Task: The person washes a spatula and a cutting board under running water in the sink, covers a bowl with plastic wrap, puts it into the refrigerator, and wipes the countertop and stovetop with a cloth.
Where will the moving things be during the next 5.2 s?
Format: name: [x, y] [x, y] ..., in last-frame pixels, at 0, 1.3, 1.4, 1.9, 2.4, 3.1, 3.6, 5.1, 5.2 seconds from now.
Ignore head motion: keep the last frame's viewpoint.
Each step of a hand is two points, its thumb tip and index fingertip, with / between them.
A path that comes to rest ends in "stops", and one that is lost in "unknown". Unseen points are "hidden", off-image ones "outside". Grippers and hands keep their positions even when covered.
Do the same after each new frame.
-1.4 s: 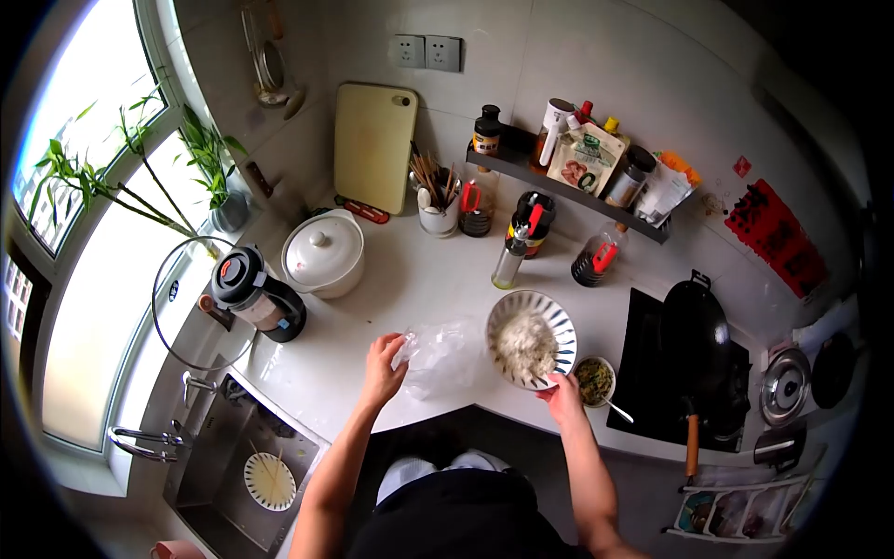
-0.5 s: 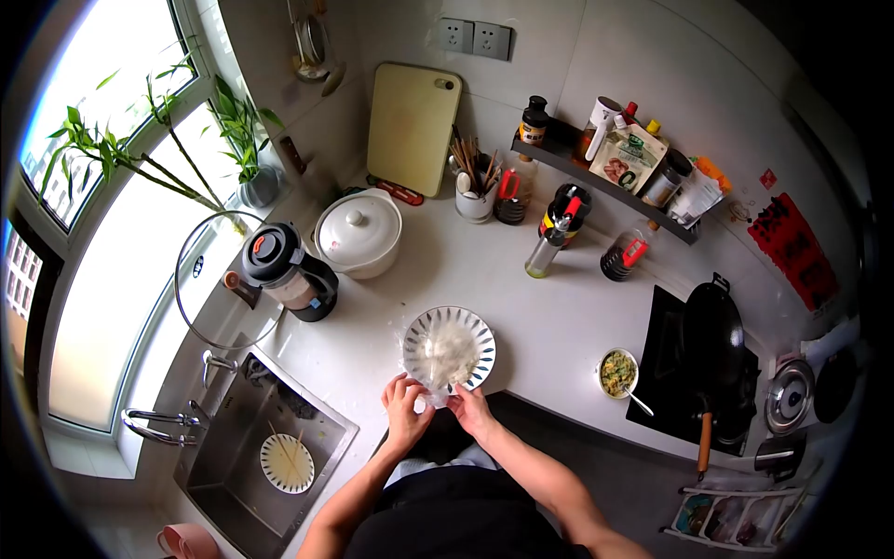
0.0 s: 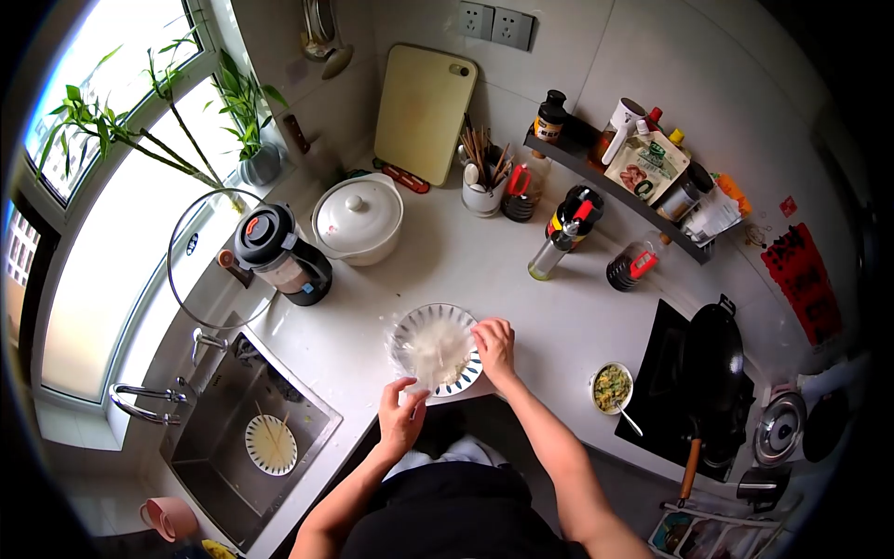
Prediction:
blue-striped white bowl of rice: [439, 349] [461, 398] [484, 424] outside outside hidden hidden hidden hidden
clear plastic wrap: [433, 351] [458, 392] [480, 416] outside outside hidden hidden hidden hidden
left hand: [422, 403]/[425, 393] [416, 410]/[425, 404] [443, 433]/[455, 427] outside outside unknown
right hand: [478, 340]/[479, 326] [482, 428]/[479, 414] [497, 458]/[497, 443] outside outside unknown

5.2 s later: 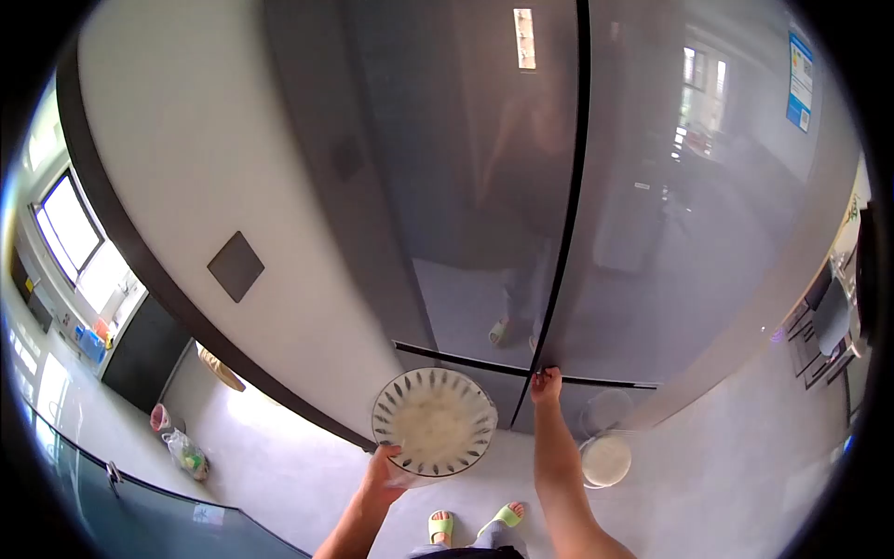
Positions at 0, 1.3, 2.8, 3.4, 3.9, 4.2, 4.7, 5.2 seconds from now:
blue-striped white bowl of rice: [433, 422] [598, 232] [593, 162] hidden hidden hidden hidden hidden
clear plastic wrap: [434, 425] [596, 237] [592, 163] hidden hidden hidden hidden hidden
gray refrigerator door with blue label: [684, 198] [795, 318] [786, 279] [748, 320] hidden hidden hidden hidden
left hand: [398, 447]/[415, 432] [570, 231]/[588, 228] [596, 224]/[593, 215] [383, 449]/[399, 449] [175, 439]/[183, 437] [150, 400]/[155, 399] [124, 368]/[126, 368] [124, 313]/[125, 311]
right hand: [547, 369]/[548, 374] [686, 481]/[717, 491] [751, 454]/[752, 429] [593, 535]/[626, 523] [181, 426]/[183, 428] [154, 393]/[155, 397] [123, 365]/[124, 366] [127, 309]/[127, 310]

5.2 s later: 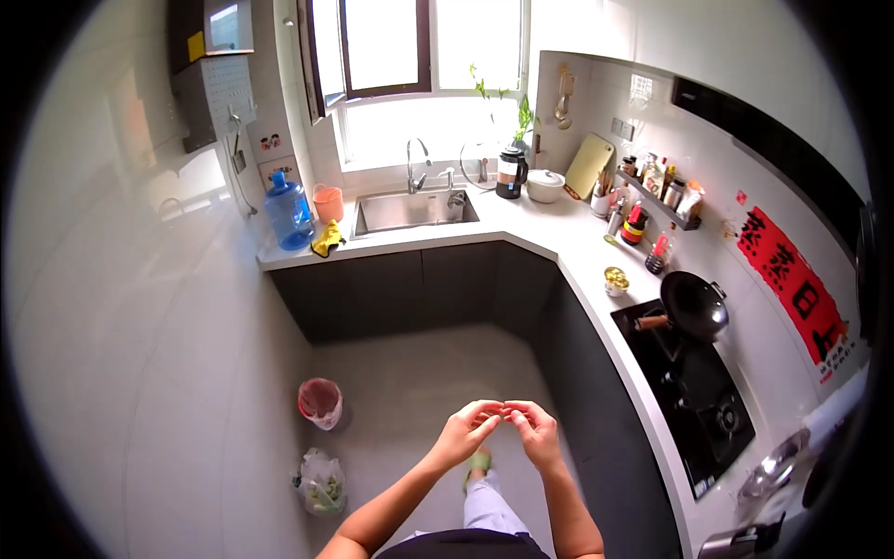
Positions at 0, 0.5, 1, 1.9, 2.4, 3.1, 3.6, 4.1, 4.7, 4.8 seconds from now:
yellow cleaning cloth: [328, 239] [328, 239] [329, 232] [474, 227] [534, 203] [600, 269] [575, 234] [491, 209] [546, 210] [510, 205]
left hand: [495, 416]/[499, 404] [399, 257]/[398, 255] [345, 238]/[332, 223] [484, 230]/[484, 220] [528, 197]/[535, 202] [511, 208]/[514, 213] [516, 204]/[519, 208] [476, 197]/[477, 199] [460, 203]/[459, 204] [459, 203]/[459, 204]
right hand: [513, 413]/[507, 404] [430, 239]/[425, 238] [408, 210]/[405, 212] [490, 216]/[487, 221] [537, 200]/[545, 200] [599, 265]/[611, 266] [577, 235]/[585, 228] [491, 207]/[491, 200] [542, 212]/[544, 206] [512, 205]/[512, 199]

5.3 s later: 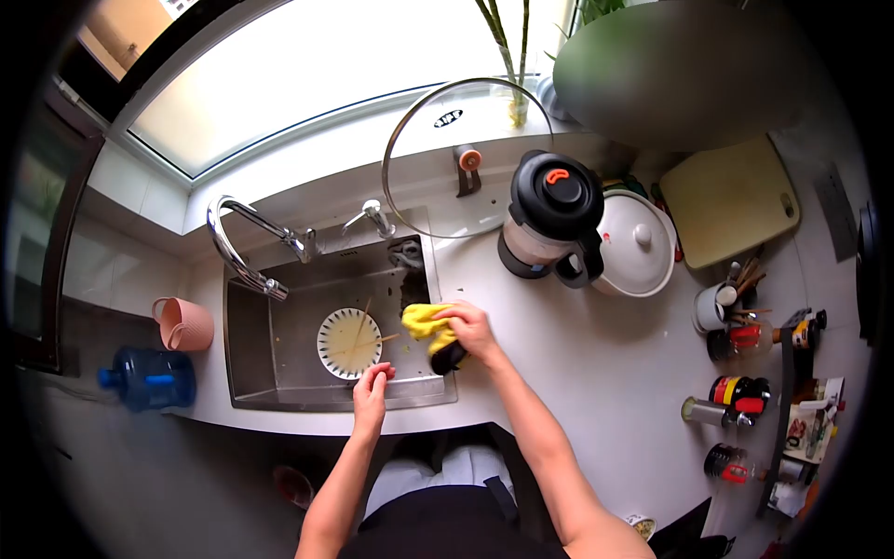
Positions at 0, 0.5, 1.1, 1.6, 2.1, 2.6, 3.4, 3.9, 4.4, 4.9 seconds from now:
yellow cleaning cloth: [432, 330] [533, 414] [441, 314] [386, 394] outside outside outside outside outside outside
left hand: [383, 372]/[389, 365] [382, 388]/[389, 381] [348, 410]/[355, 403] [357, 456]/[363, 445] outside outside outside outside outside outside
right hand: [457, 319]/[444, 316] [522, 429]/[538, 410] [435, 325]/[433, 318] [411, 411]/[418, 387] outside outside outside outside outside outside

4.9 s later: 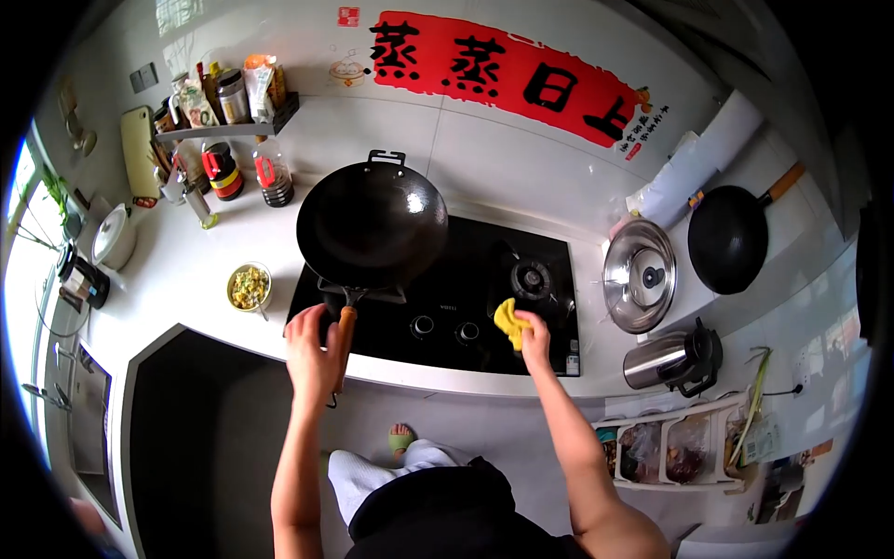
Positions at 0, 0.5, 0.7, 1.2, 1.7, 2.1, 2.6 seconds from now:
yellow cleaning cloth: [511, 323] [457, 304] [471, 311] [385, 347] [459, 298] [424, 318] [360, 322]
left hand: [341, 330]/[327, 312] [350, 339]/[358, 336] [373, 343]/[377, 333] [393, 336]/[411, 338] [314, 382]/[328, 378] [290, 393]/[302, 389] [265, 391]/[275, 388]
right hand: [522, 330]/[512, 315] [468, 313]/[453, 301] [481, 327]/[469, 313] [399, 374]/[404, 358] [448, 298]/[453, 285] [404, 317]/[406, 312] [344, 322]/[356, 303]

